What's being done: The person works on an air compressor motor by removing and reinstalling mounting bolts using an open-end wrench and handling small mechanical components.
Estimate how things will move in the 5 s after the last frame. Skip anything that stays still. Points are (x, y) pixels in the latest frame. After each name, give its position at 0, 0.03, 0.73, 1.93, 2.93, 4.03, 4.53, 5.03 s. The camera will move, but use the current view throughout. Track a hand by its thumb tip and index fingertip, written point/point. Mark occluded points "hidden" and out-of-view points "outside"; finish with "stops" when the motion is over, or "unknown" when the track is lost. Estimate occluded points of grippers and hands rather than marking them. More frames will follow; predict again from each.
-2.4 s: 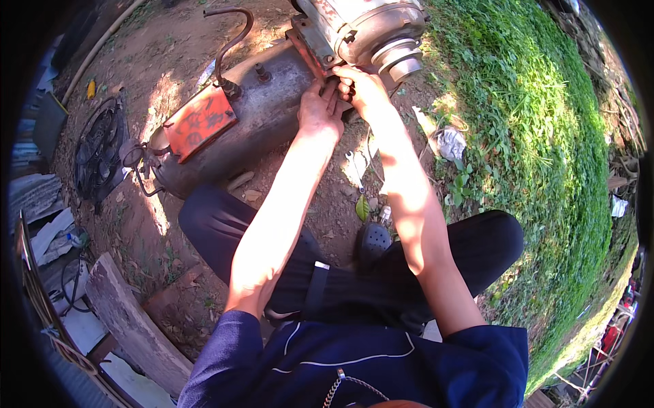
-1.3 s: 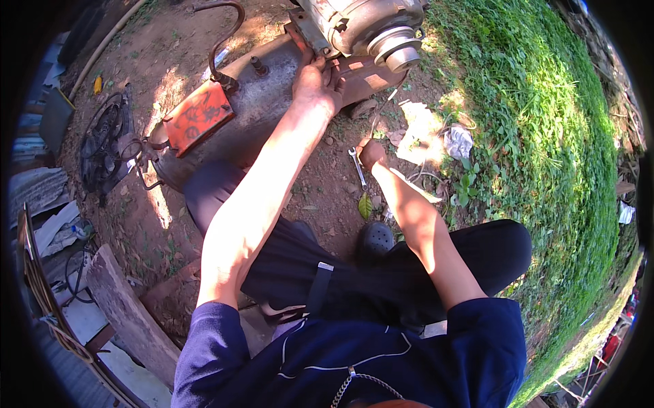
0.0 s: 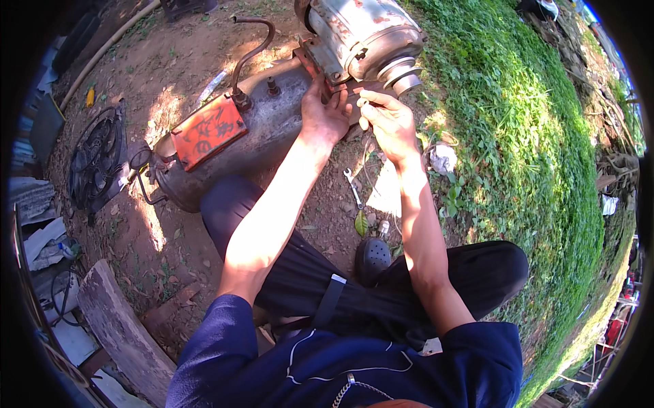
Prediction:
small metal nut: (358, 91) (358, 91) (346, 82) (340, 77) stops
left hand: (319, 77)/(328, 77) (318, 76)/(327, 76) (320, 81)/(331, 75) (309, 86)/(327, 76) (302, 78)/(332, 70) (299, 82)/(331, 73) stops
right hand: (367, 107)/(362, 94) (365, 107)/(361, 94) (350, 86)/(349, 83) (338, 80)/(344, 76) stops

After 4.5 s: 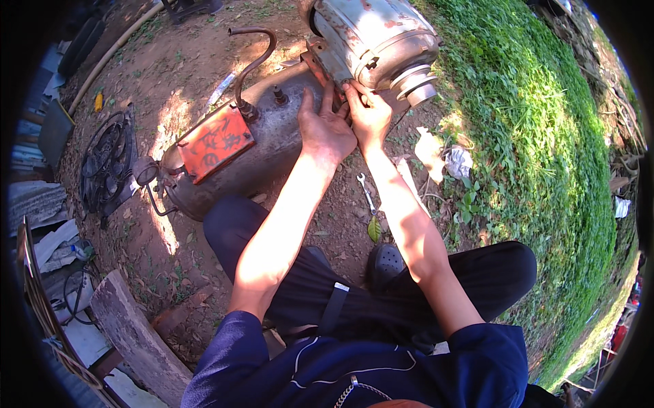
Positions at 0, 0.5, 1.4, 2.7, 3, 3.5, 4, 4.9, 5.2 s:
right hand: (348, 88)/(354, 81) (349, 89)/(354, 84) (348, 88)/(352, 80) (346, 94)/(355, 84) (344, 96)/(353, 85) (340, 101)/(351, 89) (339, 101)/(353, 82) (345, 89)/(346, 83) (345, 88)/(347, 87)

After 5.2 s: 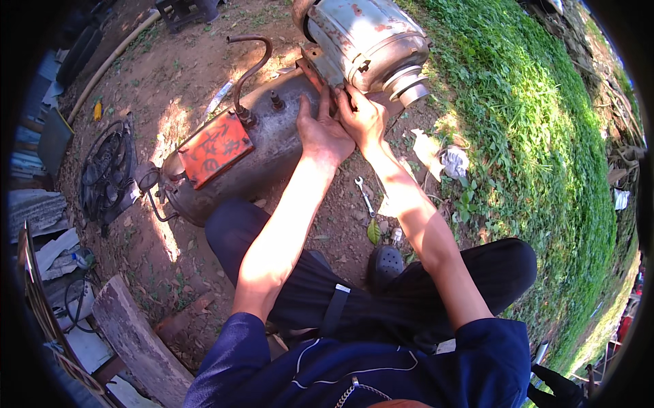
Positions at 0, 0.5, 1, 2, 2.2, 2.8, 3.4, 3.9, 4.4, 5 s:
right hand: (341, 92)/(342, 91) (343, 92)/(345, 84) (341, 91)/(344, 86) (346, 91)/(350, 84) (344, 93)/(346, 84) (340, 93)/(340, 88) (333, 97)/(331, 99) (347, 95)/(335, 100) (340, 96)/(329, 98) (332, 95)/(325, 100)

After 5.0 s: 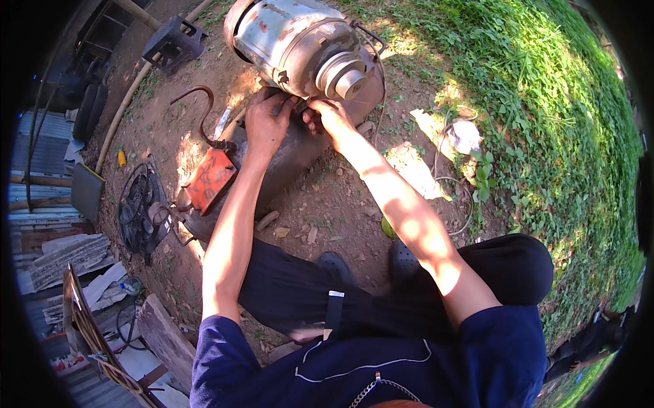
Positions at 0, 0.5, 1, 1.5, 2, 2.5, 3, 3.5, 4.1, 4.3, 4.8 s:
silver open-end wrench: (375, 190) (375, 190) (380, 182) (367, 155) (343, 110) (328, 98) (323, 104) (309, 122) (313, 108) (335, 100) (326, 101)
left hand: (292, 99)/(288, 97) (304, 92)/(293, 90) (294, 97)/(293, 91) (277, 115)/(274, 104) (291, 117)/(282, 102) (302, 113)/(296, 99) (310, 115)/(307, 101) (288, 103)/(293, 88) (288, 97)/(289, 84) (294, 97)/(294, 84) (298, 102)/(299, 90)
right hand: (309, 99)/(303, 105) (373, 165)/(372, 169) (382, 196)/(389, 178) (392, 188)/(400, 172) (358, 121)/(358, 121) (338, 107)/(339, 109) (330, 108)/(325, 117) (308, 117)/(294, 125) (320, 119)/(325, 116) (340, 110)/(344, 101) (334, 106)/(332, 114)

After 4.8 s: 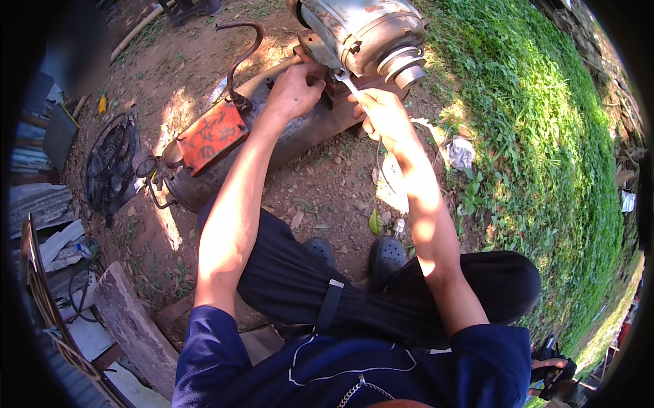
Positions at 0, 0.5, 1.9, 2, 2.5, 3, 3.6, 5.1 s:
silver open-end wrench: (352, 88) (342, 90) (352, 92) (351, 90) (348, 91) (283, 137) (352, 88) (332, 78)
left hand: (321, 82)/(322, 71) (310, 76)/(312, 65) (322, 79)/(320, 62) (323, 84)/(324, 67) (317, 83)/(323, 64) (306, 71)/(309, 47) (325, 79)/(327, 68) (300, 61)/(307, 53)
right hand: (360, 95)/(352, 102) (344, 91)/(331, 97) (355, 91)/(346, 103) (356, 91)/(346, 104) (354, 90)/(345, 104) (288, 138)/(276, 153) (358, 91)/(356, 111) (333, 76)/(307, 75)

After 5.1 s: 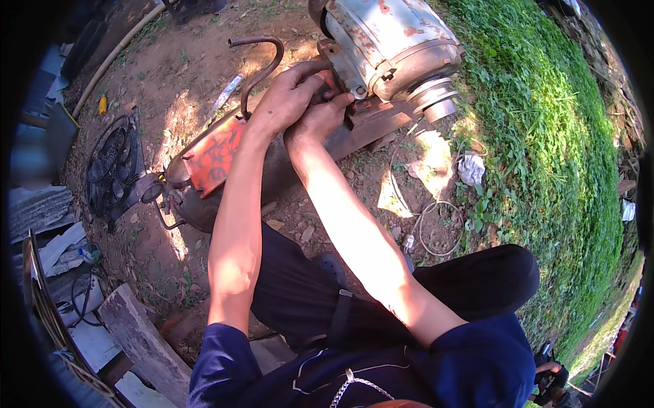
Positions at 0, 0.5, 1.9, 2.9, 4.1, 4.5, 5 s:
silver open-end wrench: (352, 96) (373, 137) (376, 114) (370, 106) (363, 115) stops
left hand: (320, 78)/(326, 67) (328, 39)/(328, 33) (326, 43)/(316, 38) (327, 43)/(320, 41) (331, 43)/(320, 41) (330, 45)/(321, 37) (331, 46)/(321, 35)
right hand: (353, 94)/(325, 91) (381, 128)/(360, 146) (383, 120)/(385, 120) (374, 107)/(372, 123) (369, 113)/(360, 133) (374, 122)/(362, 140) (375, 122)/(364, 141)

